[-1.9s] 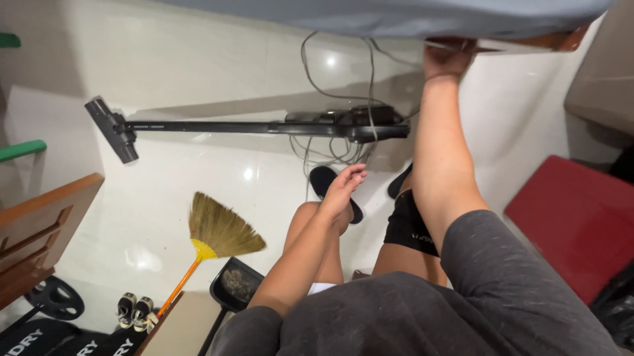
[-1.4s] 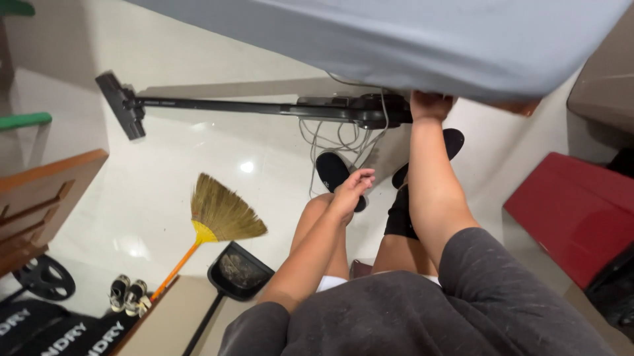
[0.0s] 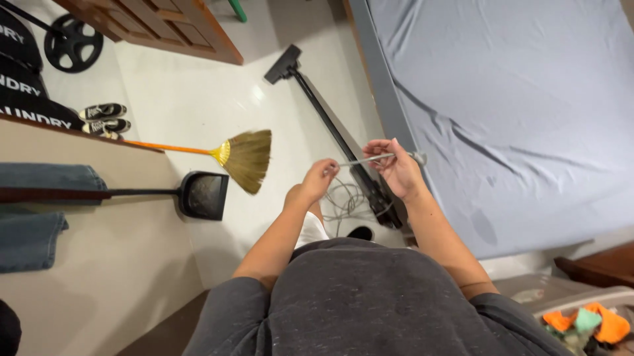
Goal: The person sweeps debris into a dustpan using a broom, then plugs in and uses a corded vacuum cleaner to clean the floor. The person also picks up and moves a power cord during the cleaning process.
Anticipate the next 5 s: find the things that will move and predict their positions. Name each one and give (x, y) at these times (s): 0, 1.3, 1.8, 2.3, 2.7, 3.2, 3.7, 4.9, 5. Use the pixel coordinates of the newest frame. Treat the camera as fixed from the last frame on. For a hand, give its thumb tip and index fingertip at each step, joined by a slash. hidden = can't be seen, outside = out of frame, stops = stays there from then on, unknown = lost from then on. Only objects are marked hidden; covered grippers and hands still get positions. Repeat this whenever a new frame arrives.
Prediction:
gray power cord with plug: (359, 161) outside outside outside outside outside outside outside outside
wooden bed with gray-blue sheet: (505, 119) (505, 119) (505, 119) (505, 119) (505, 119) outside outside outside outside
left hand: (338, 169)/(336, 166) outside outside outside outside outside outside outside outside
right hand: (396, 137)/(372, 143) outside outside outside outside outside outside outside outside

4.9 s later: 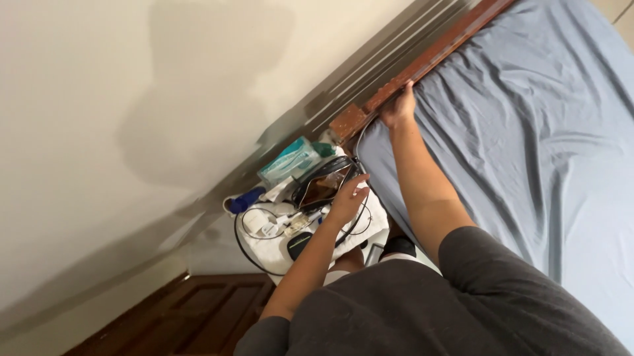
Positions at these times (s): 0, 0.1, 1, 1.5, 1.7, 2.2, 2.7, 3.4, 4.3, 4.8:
gray power cord with plug: (362, 135) (361, 136) (524, 287) outside outside outside outside outside outside outside
wooden bed with gray-blue sheet: (525, 148) (530, 152) (624, 353) stops
left hand: (368, 191)/(369, 177) (371, 191)/(372, 177) (506, 295)/(497, 294) outside/(502, 354) outside/(482, 355) outside outside outside outside outside
right hand: (412, 81)/(393, 78) (410, 83)/(392, 79) (551, 276)/(543, 269) outside outside outside outside outside outside outside

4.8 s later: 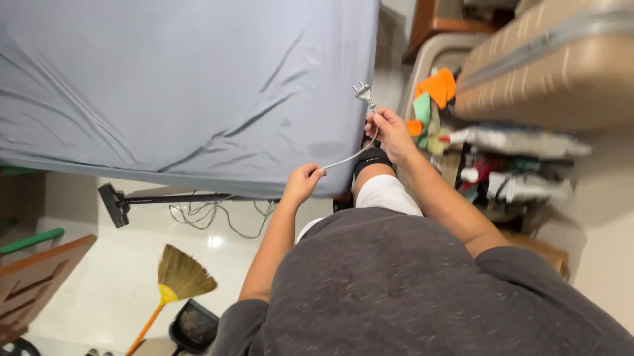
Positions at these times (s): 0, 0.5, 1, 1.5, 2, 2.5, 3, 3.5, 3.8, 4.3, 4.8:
gray power cord with plug: (352, 156) (365, 56) (364, 21) outside outside outside outside outside outside outside outside
left hand: (322, 172)/(322, 174) (347, 53)/(346, 60) (329, 74)/(329, 88) (280, 6)/(283, 7) outside outside outside outside outside outside outside
right hand: (378, 117)/(373, 120) outside outside outside outside outside outside outside outside outside outside

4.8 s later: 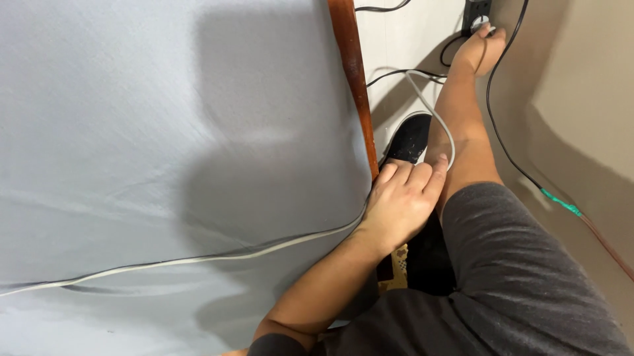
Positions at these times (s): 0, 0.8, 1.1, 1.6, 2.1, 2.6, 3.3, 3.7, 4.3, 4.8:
gray power cord with plug: (342, 228) (359, 259) (180, 157) stops
left hand: (427, 186)/(443, 157) (420, 240)/(435, 213) (398, 165)/(412, 140) (292, 306)/(294, 291) outside/(139, 355) outside outside/(27, 344) outside/(0, 321) outside outside
right hand: (488, 26)/(484, 35) (464, 20)/(505, 13) (461, 79)/(449, 84) (381, 224)/(379, 223) (201, 325)/(206, 309) (148, 326)/(159, 312) (47, 310)/(61, 298) (14, 299)/(29, 288) (11, 284)/(23, 276) (52, 203)/(66, 190)

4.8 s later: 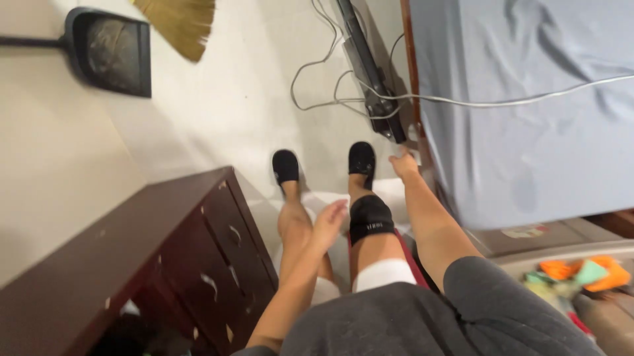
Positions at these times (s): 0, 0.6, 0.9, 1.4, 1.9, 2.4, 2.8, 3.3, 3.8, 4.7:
black stick vacuum cleaner: (367, 69) (365, 96) (336, 119) (317, 140) (306, 153) (313, 184) (325, 191) (320, 183) (324, 211) (316, 195)
gray power cord with plug: (436, 99) (436, 99) (436, 99) (320, 112) (376, 115) (353, 201) (337, 218) (481, 146) (401, 79) (401, 79)
left hand: (344, 212)/(346, 203) (330, 197)/(332, 187) (328, 183)/(313, 147) (307, 192)/(305, 187) (387, 198)/(388, 171) (283, 186)/(289, 194) (278, 167)/(281, 173) (468, 331)/(490, 321) (318, 235)/(320, 216) (320, 306)/(318, 272)
right hand: (388, 156)/(401, 143) (379, 155)/(387, 148) (343, 197)/(349, 182) (321, 226)/(328, 209) (303, 247)/(308, 220) (332, 251)/(334, 222) (351, 272)/(355, 241) (334, 276)/(346, 231) (389, 302)/(342, 250) (328, 298)/(340, 260)

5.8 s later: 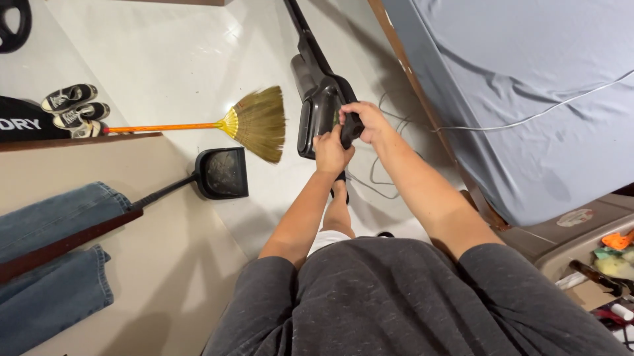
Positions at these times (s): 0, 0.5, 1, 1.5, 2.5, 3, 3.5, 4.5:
black stick vacuum cleaner: (317, 84) (380, 164) (433, 261) (424, 299) (412, 271) (361, 192) (298, 158) (177, 124)
left hand: (351, 147)/(345, 131) (398, 235)/(399, 215) (438, 336)/(443, 317) outside (457, 343)/(438, 312) (412, 266)/(397, 236) (357, 229)/(339, 201) (236, 153)/(223, 145)
right hand: (347, 109)/(345, 111) (407, 197)/(403, 197) (454, 294)/(449, 289) (449, 338)/(444, 316) (442, 304)/(435, 280) (396, 231)/(386, 202) (330, 199)/(323, 171) (238, 121)/(229, 134)

